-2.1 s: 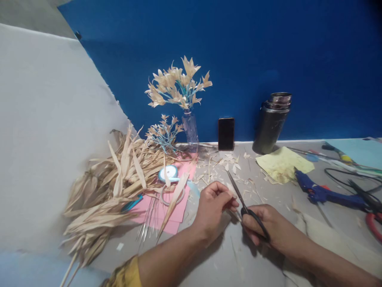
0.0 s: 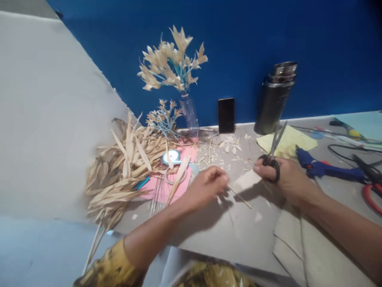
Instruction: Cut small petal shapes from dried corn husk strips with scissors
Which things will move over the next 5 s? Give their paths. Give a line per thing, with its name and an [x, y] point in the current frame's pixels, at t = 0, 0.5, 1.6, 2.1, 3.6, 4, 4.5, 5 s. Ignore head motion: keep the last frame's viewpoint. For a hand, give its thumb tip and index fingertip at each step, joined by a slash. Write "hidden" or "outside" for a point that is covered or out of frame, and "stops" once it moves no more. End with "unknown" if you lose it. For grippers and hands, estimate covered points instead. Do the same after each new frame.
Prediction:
black-handled scissors: [270, 158] [253, 168] [246, 186] [256, 166] [261, 158] [256, 161] [258, 161] [267, 156]
pale corn husk strip: [247, 179] [223, 154] [221, 167] [239, 180] [255, 177] stops
small corn husk petal piece: hidden hidden hidden [233, 162] [233, 162] [232, 164] [235, 164] [253, 165]
left hand: [231, 179]/[229, 181] [220, 158]/[216, 164] [224, 167]/[220, 172] [241, 181]/[235, 179] [227, 161]/[229, 159] [231, 168]/[231, 159] [231, 166]/[232, 162] [255, 161]/[247, 164]
right hand: [253, 167]/[256, 169] [244, 173]/[244, 179] [239, 195]/[253, 203] [240, 182]/[244, 177] [257, 167]/[261, 167] [259, 170]/[262, 171] [254, 171]/[259, 171] [254, 165]/[255, 162]

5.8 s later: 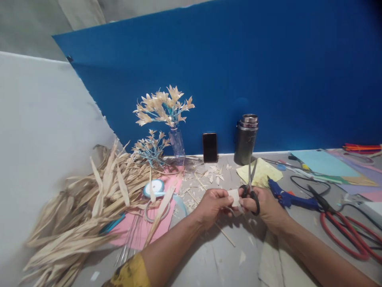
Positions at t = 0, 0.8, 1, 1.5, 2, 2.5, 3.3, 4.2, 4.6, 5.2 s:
black-handled scissors: [249, 189] [231, 205] [231, 204] [233, 202] [247, 191] [255, 185] [255, 191] [256, 193] stops
small corn husk petal piece: [234, 197] [217, 181] [217, 180] [219, 183] [231, 197] [236, 191] [236, 201] [239, 206] [241, 213] [238, 211]
left hand: [238, 199]/[231, 204] [222, 181]/[216, 188] [221, 181]/[216, 188] [224, 183]/[218, 189] [236, 198]/[230, 200] [218, 180]/[212, 183] [231, 197]/[235, 200] [235, 208]/[232, 208] [240, 211]/[232, 214] [236, 212]/[229, 213]
right hand: [237, 202]/[237, 196] [224, 214]/[237, 227] [226, 215]/[239, 228] [225, 210]/[237, 222] [234, 203]/[236, 199] [241, 194]/[244, 193] [238, 207]/[242, 202] [241, 212]/[246, 204] [240, 216]/[246, 207] [240, 218]/[246, 209]

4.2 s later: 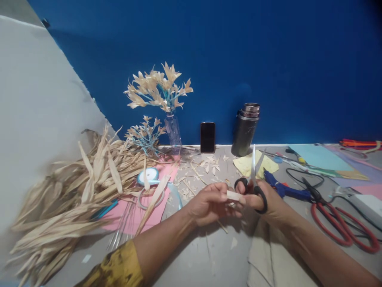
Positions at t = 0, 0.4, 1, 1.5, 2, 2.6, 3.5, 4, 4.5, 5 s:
black-handled scissors: [252, 183] [249, 186] [252, 185] [249, 183] [249, 183] [249, 186] [251, 182] [254, 178] [254, 181] [259, 176]
small corn husk petal piece: [234, 196] [235, 202] [233, 200] [230, 195] [235, 197] [234, 199] [232, 189] [232, 189] [235, 190] [226, 185]
left hand: [230, 197]/[227, 198] [235, 201]/[227, 204] [231, 201]/[223, 203] [238, 201]/[229, 198] [238, 196]/[229, 197] [238, 201]/[229, 203] [233, 187]/[227, 190] [230, 183]/[227, 189] [233, 186]/[228, 193] [228, 182]/[224, 189]
right hand: [236, 202]/[241, 195] [234, 205]/[240, 197] [234, 208]/[241, 199] [232, 201]/[237, 196] [231, 201]/[236, 193] [231, 204]/[237, 197] [232, 190]/[235, 188] [240, 191]/[240, 190] [237, 193]/[239, 193] [243, 190]/[243, 189]

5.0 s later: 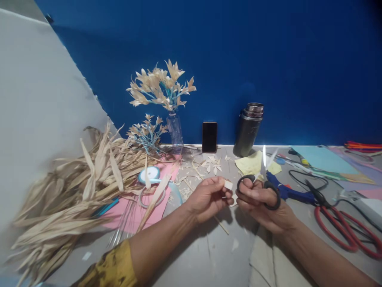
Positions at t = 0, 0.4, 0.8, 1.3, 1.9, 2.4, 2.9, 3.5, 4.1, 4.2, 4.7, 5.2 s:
black-handled scissors: [263, 177] [241, 187] [242, 184] [227, 199] [228, 201] [254, 180] [254, 179] [228, 196] [229, 195] [232, 192] [254, 185] [238, 186]
small corn husk petal piece: [228, 185] [228, 187] [225, 183] [214, 174] [214, 174] [229, 188] [231, 189] [220, 176] [220, 176] [219, 176] [231, 191] [220, 179]
left hand: [230, 183]/[226, 190] [229, 182]/[219, 185] [227, 184]/[219, 185] [215, 175]/[209, 177] [215, 174]/[209, 177] [232, 191]/[225, 192] [232, 190]/[225, 193] [225, 181]/[217, 185] [224, 180]/[217, 184] [224, 181]/[217, 183] [232, 191]/[227, 191] [226, 183]/[220, 186]
right hand: [246, 191]/[246, 189] [229, 197]/[231, 202] [231, 192]/[233, 202] [218, 207]/[228, 221] [221, 213]/[236, 225] [234, 188]/[237, 189] [234, 185]/[236, 186] [218, 202]/[228, 220] [220, 204]/[233, 222] [223, 200]/[234, 215] [234, 191]/[237, 190] [227, 191]/[230, 202]

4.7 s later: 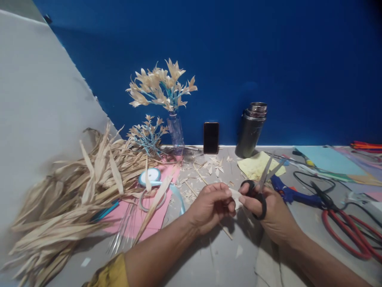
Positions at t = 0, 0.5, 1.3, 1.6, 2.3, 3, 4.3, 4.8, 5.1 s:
black-handled scissors: [259, 189] [242, 189] [257, 186] [258, 185] [233, 207] [233, 207] [233, 204] [259, 185] [261, 181]
small corn husk petal piece: [235, 195] [223, 182] [235, 198] [233, 192] [217, 182] [216, 182] [216, 182] [233, 192] [235, 191]
left hand: [236, 196]/[231, 195] [229, 187]/[223, 190] [236, 198]/[229, 200] [233, 191]/[225, 192] [215, 181]/[211, 182] [214, 180]/[211, 181] [215, 180]/[212, 182] [233, 193]/[226, 194] [236, 198]/[230, 198]
right hand: [238, 195]/[241, 193] [231, 195]/[233, 206] [237, 196]/[237, 192] [237, 191]/[240, 191] [226, 221]/[237, 236] [227, 222]/[245, 237] [227, 219]/[251, 237] [238, 192]/[240, 191] [241, 188]/[243, 189]

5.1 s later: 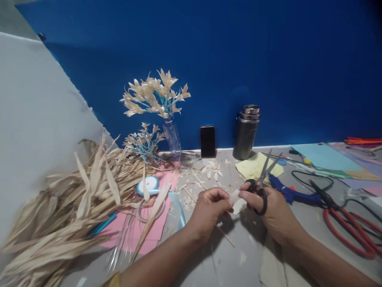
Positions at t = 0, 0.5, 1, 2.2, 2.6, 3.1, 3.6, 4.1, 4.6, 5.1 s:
black-handled scissors: [260, 184] [233, 205] [231, 205] [231, 205] [232, 205] [255, 187] [258, 187] [258, 185] [255, 187] [252, 189]
small corn husk petal piece: [235, 196] [221, 184] [221, 184] [220, 185] [220, 185] [231, 196] [240, 198] [238, 200] [237, 200] [232, 195]
left hand: [235, 203]/[230, 203] [225, 190]/[219, 192] [225, 191]/[220, 195] [222, 192]/[217, 194] [222, 193]/[216, 193] [231, 204]/[227, 203] [226, 195]/[225, 202] [233, 200]/[235, 197] [239, 199]/[235, 204] [237, 199]/[230, 201]
right hand: [240, 192]/[242, 193] [221, 213]/[232, 229] [219, 217]/[236, 232] [221, 216]/[238, 232] [221, 215]/[239, 232] [235, 198]/[236, 194] [240, 196]/[241, 193] [240, 195]/[242, 193] [239, 197]/[241, 195] [235, 200]/[237, 197]

